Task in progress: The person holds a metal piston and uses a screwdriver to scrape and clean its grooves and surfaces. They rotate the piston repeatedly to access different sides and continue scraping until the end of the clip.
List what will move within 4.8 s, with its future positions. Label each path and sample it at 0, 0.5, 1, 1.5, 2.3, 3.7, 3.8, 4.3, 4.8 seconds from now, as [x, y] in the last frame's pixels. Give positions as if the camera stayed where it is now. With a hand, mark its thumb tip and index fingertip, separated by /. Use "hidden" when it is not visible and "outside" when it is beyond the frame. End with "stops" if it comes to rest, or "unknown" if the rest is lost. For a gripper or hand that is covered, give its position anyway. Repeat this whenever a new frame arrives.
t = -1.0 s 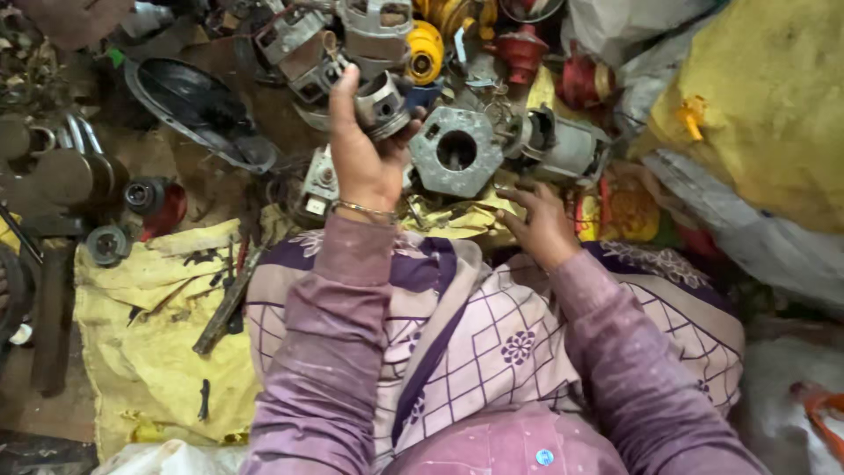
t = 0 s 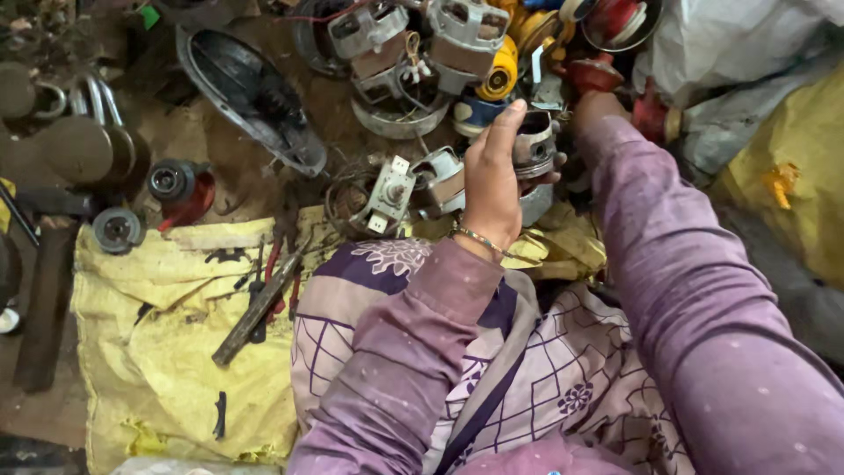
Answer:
metal piston: [533, 146] [541, 155] [547, 162] [545, 166] [549, 178] [558, 219] [543, 224] [553, 220] [563, 215]
left hand: [512, 109]/[540, 115] [525, 119]/[547, 125] [535, 123]/[552, 134] [536, 131]/[546, 150] [542, 140]/[556, 144] [490, 107]/[544, 118] [504, 110]/[557, 129] [531, 117]/[548, 108] [552, 123]/[557, 145]
right hand: [550, 91]/[564, 93] [557, 132]/[569, 115] [628, 151]/[636, 138] [586, 240]/[579, 231] outside [558, 247]/[563, 239] [542, 238]/[549, 236] [554, 244]/[562, 239] [565, 263]/[571, 251]

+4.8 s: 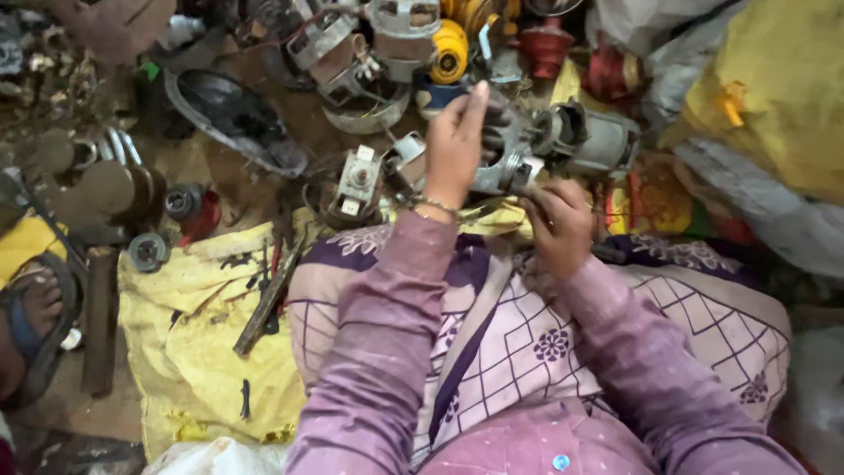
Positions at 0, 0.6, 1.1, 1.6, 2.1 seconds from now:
metal piston: [521, 172] [546, 198] [532, 189] [544, 184] [528, 191]
left hand: [484, 85]/[498, 106] [463, 104]/[473, 113] [526, 151]/[536, 160] [528, 142]/[561, 155] [530, 141]/[544, 182]
right hand: [531, 216]/[534, 204] [543, 222]/[549, 216] [547, 220]/[553, 211] [557, 222]/[574, 195] [558, 220]/[572, 192]

